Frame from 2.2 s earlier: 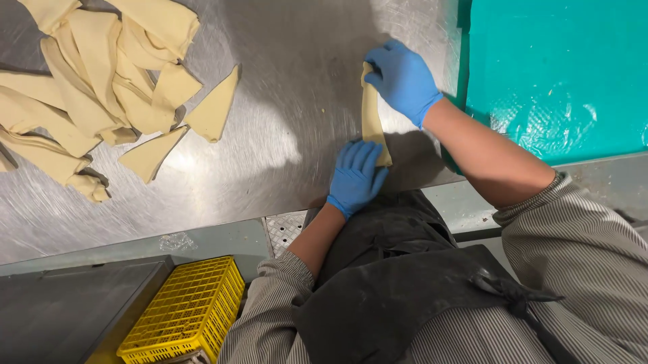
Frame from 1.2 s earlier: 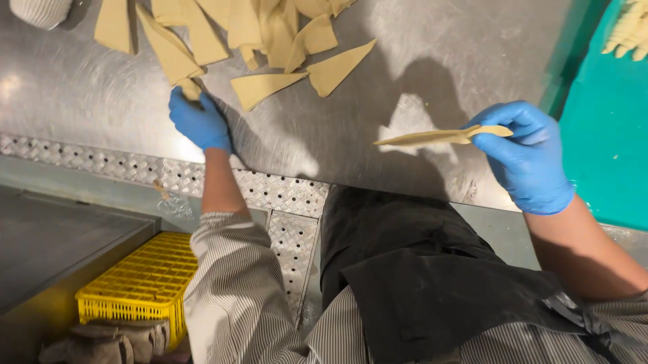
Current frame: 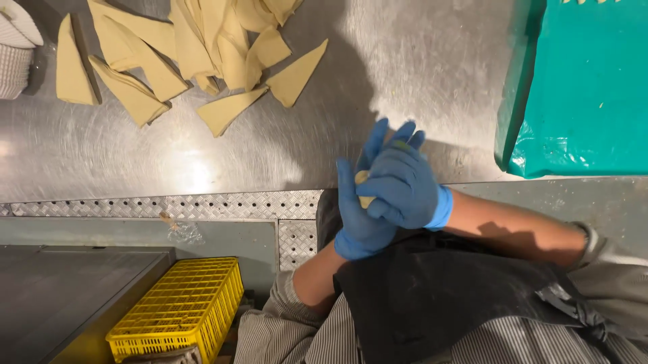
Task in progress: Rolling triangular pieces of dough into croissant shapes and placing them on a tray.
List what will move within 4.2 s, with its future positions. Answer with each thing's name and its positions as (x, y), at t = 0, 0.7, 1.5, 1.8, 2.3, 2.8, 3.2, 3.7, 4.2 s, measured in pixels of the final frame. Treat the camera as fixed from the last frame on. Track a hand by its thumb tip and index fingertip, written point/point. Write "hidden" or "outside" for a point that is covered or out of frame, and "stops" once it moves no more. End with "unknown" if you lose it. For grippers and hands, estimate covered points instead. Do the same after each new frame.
lump of dough scraps: (363, 188) (262, 153) (181, 125) stops
croissant dough piece: (227, 110) (227, 113) (419, 132) (442, 124) (429, 108) (430, 96) (429, 95) (433, 100) (421, 113)
left hand: (365, 168)/(395, 146) (207, 123)/(174, 117) (412, 133)/(409, 124) (415, 149)/(408, 128) (436, 180)/(446, 141) (440, 181)/(447, 141) (446, 182)/(455, 141) (434, 173)/(429, 136) (403, 159)/(413, 150)
right hand: (371, 201)/(372, 183) (456, 148)/(461, 123) (441, 117)/(422, 122) (446, 106)/(434, 99) (432, 95)/(428, 89) (439, 38)/(437, 40) (438, 8)/(434, 11) (435, 160)/(443, 129) (431, 164)/(431, 149)

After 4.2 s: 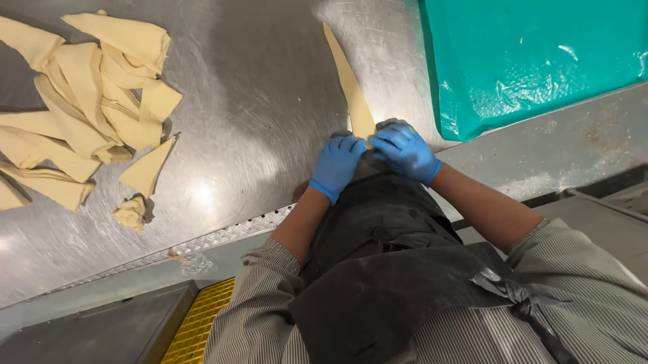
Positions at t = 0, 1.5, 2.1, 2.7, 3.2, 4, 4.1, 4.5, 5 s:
croissant dough piece: (355, 103) (347, 90) (342, 110) (436, 191) (485, 187) (510, 180) (502, 177) (490, 177) (478, 162)
left hand: (357, 153)/(362, 141) (328, 159)/(309, 133) (328, 149)/(309, 121) (392, 193)/(394, 184) (437, 199)/(437, 182) (440, 196)/(444, 178) (445, 194)/(449, 177) (441, 181)/(444, 166) (439, 169)/(444, 153)
right hand: (378, 154)/(370, 144) (358, 152)/(351, 123) (345, 127)/(337, 114) (453, 196)/(428, 164) (502, 197)/(465, 165) (525, 184)/(487, 155) (521, 187)/(484, 157) (518, 187)/(474, 158) (502, 164)/(472, 139)

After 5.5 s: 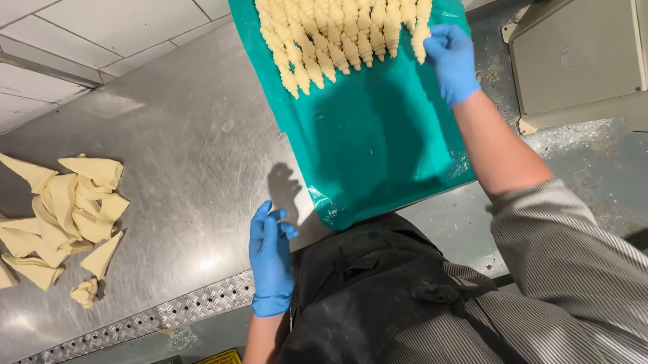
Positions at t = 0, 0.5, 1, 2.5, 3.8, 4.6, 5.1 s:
croissant dough piece: hidden hidden hidden (259, 202) (272, 183) (272, 167) (278, 190)
croissant dough piece: hidden hidden hidden (238, 216) (188, 223) stops
dough triangle: hidden hidden hidden (238, 216) (188, 223) stops
left hand: (272, 221)/(270, 204) (214, 244)/(211, 232) (68, 220)/(25, 238) (211, 242)/(220, 236) (310, 235)/(293, 201) (313, 230)/(299, 199) (286, 224)/(284, 217)
right hand: (420, 45)/(420, 35) (393, 30)/(405, 3) (377, 116)/(375, 107) (274, 209)/(272, 199) (268, 181)/(268, 176) (248, 105)/(255, 107) (294, 220)/(288, 213)

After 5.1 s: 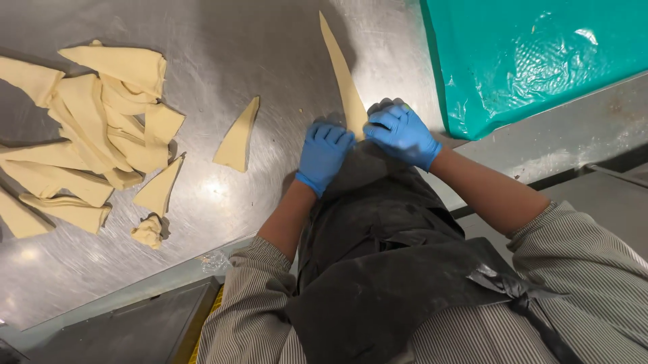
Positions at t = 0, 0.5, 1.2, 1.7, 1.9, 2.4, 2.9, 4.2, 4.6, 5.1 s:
croissant dough piece: (349, 99) (354, 97) (350, 89) (346, 83) (347, 132) (387, 202) (451, 202) (485, 175) (487, 170) (470, 150)
left hand: (352, 142)/(350, 133) (363, 163)/(358, 135) (345, 140)/(330, 110) (327, 160)/(304, 135) (327, 152)/(302, 127) (349, 222)/(355, 202) (384, 222)/(386, 204) (426, 188)/(429, 172) (441, 181)/(442, 169) (444, 148)/(443, 129)
right hand: (371, 138)/(366, 128) (374, 161)/(366, 137) (363, 153)/(354, 122) (358, 110)/(344, 92) (353, 126)/(342, 115) (407, 195)/(386, 170) (459, 204)/(429, 173) (502, 186)/(464, 157) (502, 182)/(465, 148) (503, 148)/(468, 123)

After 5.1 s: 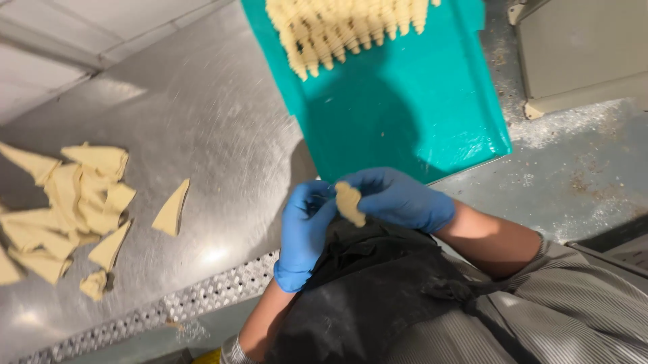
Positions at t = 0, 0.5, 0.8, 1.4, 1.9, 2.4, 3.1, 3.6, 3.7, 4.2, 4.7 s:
croissant dough piece: (349, 203) outside outside hidden hidden hidden hidden hidden hidden hidden hidden
croissant dough piece: (171, 211) (171, 211) (171, 211) (218, 185) (233, 223) (233, 254) (243, 261) (259, 232) (260, 222) (274, 216) (292, 187)
dough triangle: (171, 211) (171, 211) (171, 211) (219, 185) (239, 219) (248, 241) (260, 241) (253, 228) (234, 224) (197, 219) (197, 219)
left hand: (333, 203)/(332, 189) (308, 180)/(308, 167) (301, 180)/(301, 169) (217, 201)/(201, 190) (248, 233)/(246, 219) (254, 258)/(254, 246) (255, 269)/(253, 256) (229, 248)/(236, 243) (205, 243)/(213, 242) (273, 208)/(295, 204) (293, 219)/(284, 206)
right hand: (363, 200)/(343, 184) outside outside (438, 112)/(441, 97) (262, 261)/(247, 237) (262, 257)/(255, 241) (278, 252)/(273, 242) (285, 226)/(279, 218) (294, 213)/(285, 203) (296, 235)/(280, 226) (299, 185)/(296, 180)

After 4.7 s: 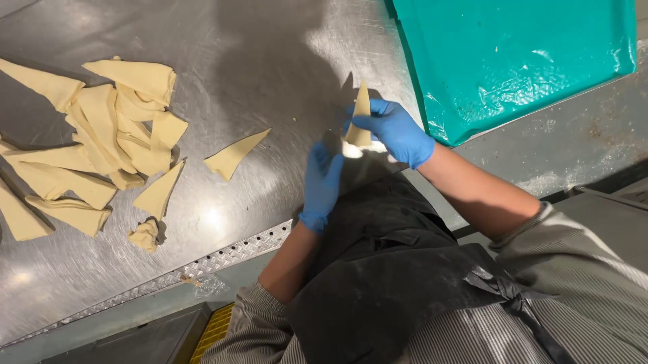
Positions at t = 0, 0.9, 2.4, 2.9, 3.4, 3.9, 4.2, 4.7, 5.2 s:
croissant dough piece: (359, 119) (329, 90) (346, 108) (343, 113) (343, 103) (349, 136) (393, 157) (448, 148) (504, 112)
left hand: (342, 159)/(329, 145) (374, 181)/(363, 141) (356, 169)/(350, 143) (336, 161)/(327, 134) (312, 175)/(290, 152) (328, 148)/(310, 122) (351, 168)/(354, 159) (368, 168)/(369, 153) (370, 135)/(376, 121)
right hand: (358, 119)/(351, 115) (308, 39)/(311, 37) (360, 170)/(356, 142) (355, 171)/(347, 145) (351, 156)/(342, 132) (345, 137)/(330, 127) (395, 149)/(373, 132) (426, 163)/(401, 139) (462, 134)/(442, 106)

